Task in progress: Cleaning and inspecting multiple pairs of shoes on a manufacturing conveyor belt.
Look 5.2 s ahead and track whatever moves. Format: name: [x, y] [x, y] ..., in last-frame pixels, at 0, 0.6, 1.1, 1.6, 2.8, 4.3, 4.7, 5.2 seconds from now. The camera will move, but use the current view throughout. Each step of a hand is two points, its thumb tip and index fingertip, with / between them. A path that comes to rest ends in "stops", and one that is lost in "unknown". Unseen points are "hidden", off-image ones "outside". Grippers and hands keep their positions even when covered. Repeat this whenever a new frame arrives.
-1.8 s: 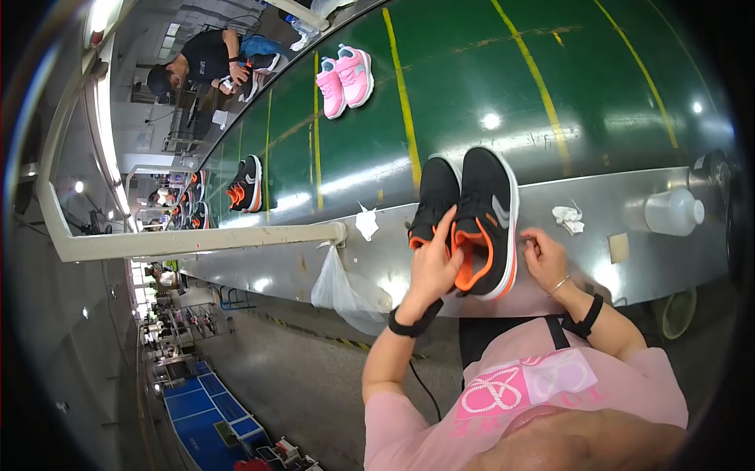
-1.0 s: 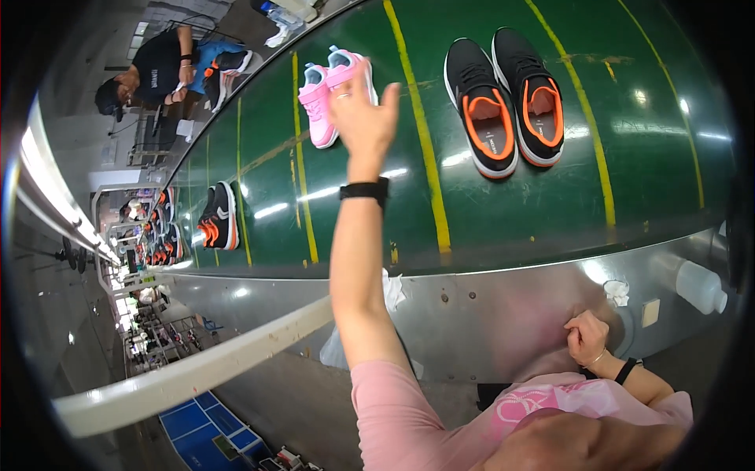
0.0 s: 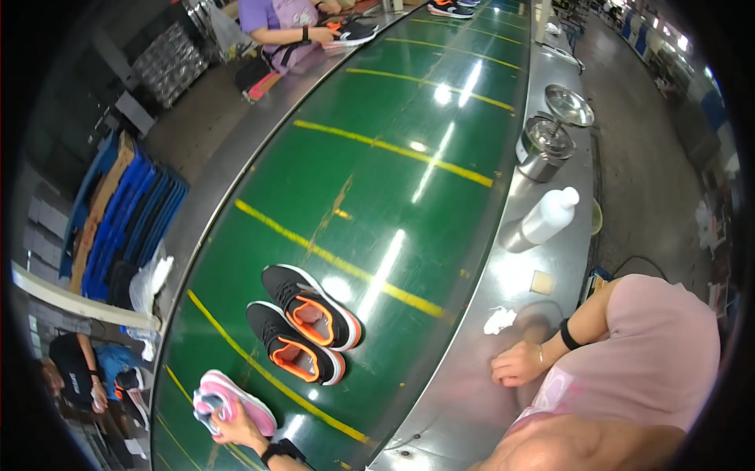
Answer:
pink child's sneaker (right shoe): [210, 412] [486, 394] [498, 388] [499, 370] [516, 372] [505, 375] [506, 372] [509, 371]
pink child's sneaker (left shoe): [238, 400] [484, 427] [480, 422] [482, 406] [483, 427] stops
beige rubber eraser block: [541, 283] [541, 283] [541, 283] [541, 283] [534, 283] [490, 355] [488, 353] [462, 348]
left hand: [235, 402]/[218, 409] [495, 446]/[504, 425] [496, 423]/[463, 439] [499, 422]/[469, 423] [518, 350]/[470, 387] [524, 346]/[474, 383] [526, 344]/[475, 380] unknown
right hand: [502, 378]/[501, 379] [488, 350]/[480, 351] [507, 382]/[485, 364] [510, 350]/[491, 356] [530, 286]/[520, 266] [477, 368]/[484, 351] [477, 365]/[486, 345] [448, 361]/[457, 343]

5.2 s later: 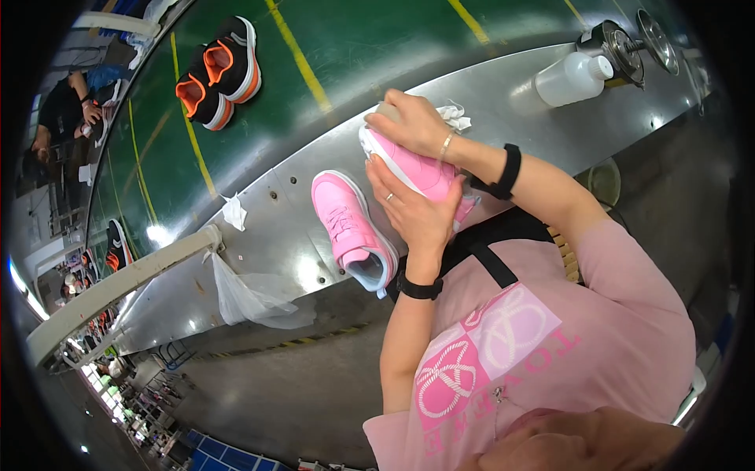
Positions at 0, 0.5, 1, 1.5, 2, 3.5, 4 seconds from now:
beige rubber eraser block: [388, 113] [418, 108] [467, 109] [508, 114] stops
small white cleaning cloth: [454, 118] [454, 118] [454, 118] [416, 121] [371, 134] stops
right hand: [369, 124]/[393, 118] [399, 113]/[417, 109] [495, 108]/[501, 89] [409, 123]/[405, 116] [378, 131]/[378, 127] [384, 138]/[389, 137] [379, 137]/[387, 137]

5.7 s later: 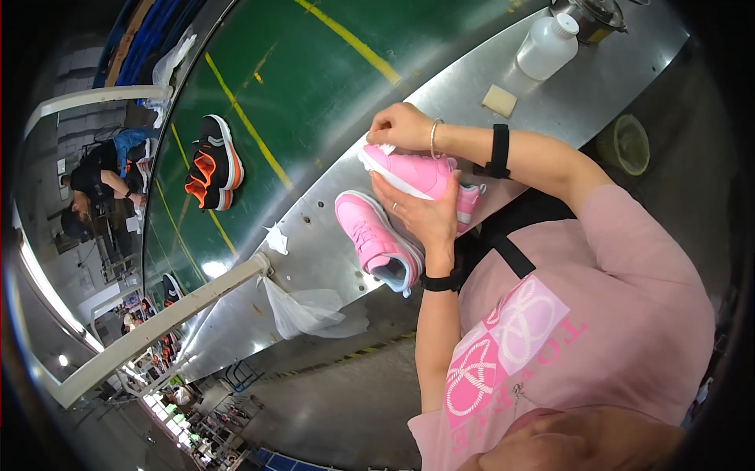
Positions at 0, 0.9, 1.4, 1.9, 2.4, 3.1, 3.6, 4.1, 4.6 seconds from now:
pink child's sneaker (right shoe): [420, 178] [420, 182] [420, 177] [429, 183] [436, 207] [444, 248] [448, 245] [456, 243] [467, 246]
small white cleaning cloth: [382, 147] [374, 160] [383, 142] [416, 141] [436, 163] [474, 159] [476, 183] [461, 198] [445, 187]
left hand: [455, 174]/[371, 174] [454, 174]/[374, 173] [457, 174]/[370, 173] [458, 191]/[379, 182] [466, 213]/[384, 201] [381, 238]/[408, 201] [389, 233]/[417, 195] [411, 238]/[437, 200] [442, 240]/[451, 207]
right hand: [370, 142]/[373, 140] [385, 162]/[390, 157] [366, 135]/[372, 138] [406, 128]/[398, 135] [429, 145]/[423, 156] [466, 142]/[458, 152] [464, 174]/[455, 177] [468, 205]/[461, 195] [457, 191]/[449, 180]

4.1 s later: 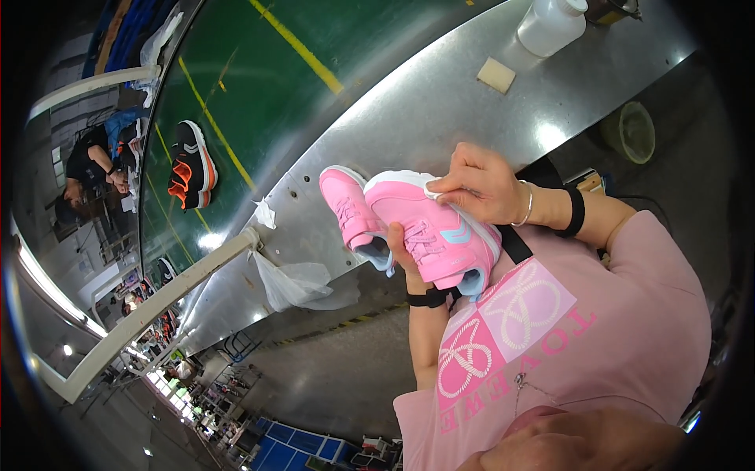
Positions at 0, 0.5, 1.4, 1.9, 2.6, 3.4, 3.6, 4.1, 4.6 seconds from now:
pink child's sneaker (right shoe): [433, 228] [444, 233] [435, 176] [425, 173] [417, 173] [414, 154] [393, 140] [398, 136] [398, 136]
small white cleaning cloth: [434, 190] [415, 181] [493, 144] [466, 143] [445, 145] [504, 99] [605, 29] hidden outside
left hand: [386, 225]/[415, 185] [415, 229]/[429, 193] [455, 195]/[422, 148] [453, 189]/[404, 150] [451, 184]/[403, 147] [433, 182]/[387, 144] [407, 139]/[394, 140] [345, 168]/[335, 165] [338, 204]/[315, 199]
right hand: [441, 196]/[434, 187] [428, 185]/[419, 175] [485, 137]/[480, 134] [474, 147]/[468, 139] [452, 156]/[451, 148] [518, 107]/[515, 99] [599, 29]/[601, 16] unknown

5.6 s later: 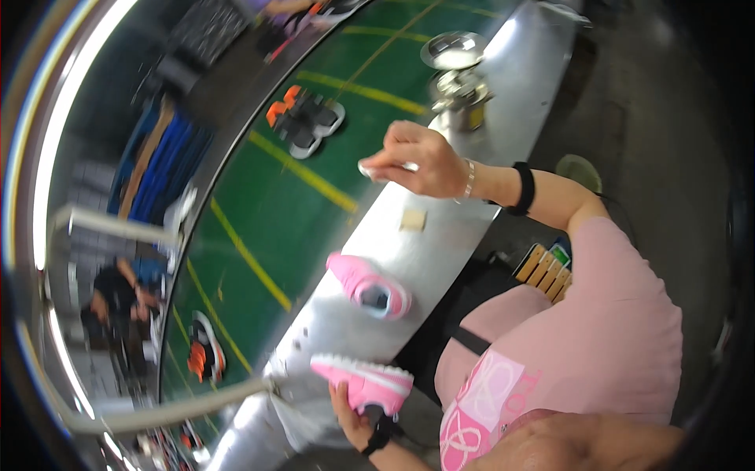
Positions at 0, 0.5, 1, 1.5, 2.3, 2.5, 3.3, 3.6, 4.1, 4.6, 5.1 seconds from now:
pink child's sneaker (left shoe): [363, 383] [401, 392] [401, 388] [402, 387] [401, 388] [401, 388] [365, 391] [352, 389] [357, 390] [354, 391] [350, 392]
small white cleaning cloth: [370, 172] [392, 355] [388, 357] [379, 359] [378, 358] [384, 358] [350, 342] [398, 335] [373, 354] [378, 318] [383, 276]
left hand: [345, 385]/[336, 373] [388, 394]/[361, 389] [393, 389]/[364, 382] [395, 386]/[367, 380] [394, 388]/[369, 380] [395, 389]/[369, 381] [385, 394]/[338, 377] [370, 390]/[357, 370] [378, 384]/[369, 371] [376, 380]/[364, 370] [373, 382]/[357, 370]
right hand: [374, 177]/[370, 166] [377, 369]/[372, 367] [376, 375]/[373, 371] [365, 374]/[366, 369] [365, 373]/[360, 371] [370, 374]/[364, 372] [337, 362]/[340, 361] [374, 353]/[373, 352] [352, 367]/[350, 365] [366, 346]/[364, 346] [375, 300]/[363, 302]

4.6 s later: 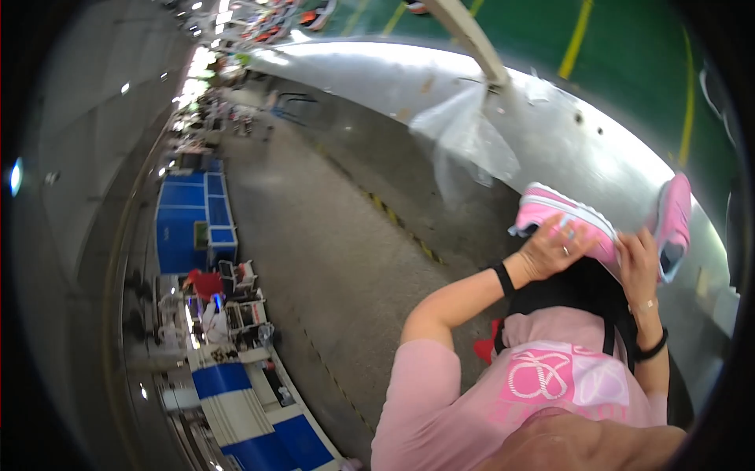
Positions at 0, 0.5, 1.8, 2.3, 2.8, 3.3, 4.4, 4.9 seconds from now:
pink child's sneaker (right shoe): [672, 225] [672, 225] [672, 225] [663, 229] [667, 207] [603, 40] stops
pink child's sneaker (left shoe): [567, 224] [568, 225] [648, 233] [663, 235] [661, 205] [588, 20] [582, 26] [582, 26]
small white cleaning cloth: [624, 230] [664, 242] hidden hidden hidden hidden hidden hidden
left hand: [576, 247]/[593, 236] [572, 242]/[593, 227] [614, 220]/[622, 180] [602, 258]/[640, 241] [635, 231]/[632, 204] [588, 68]/[579, 44] [585, 135]/[570, 106] unknown
right hand: [622, 242]/[624, 240] [672, 264]/[675, 254] unknown

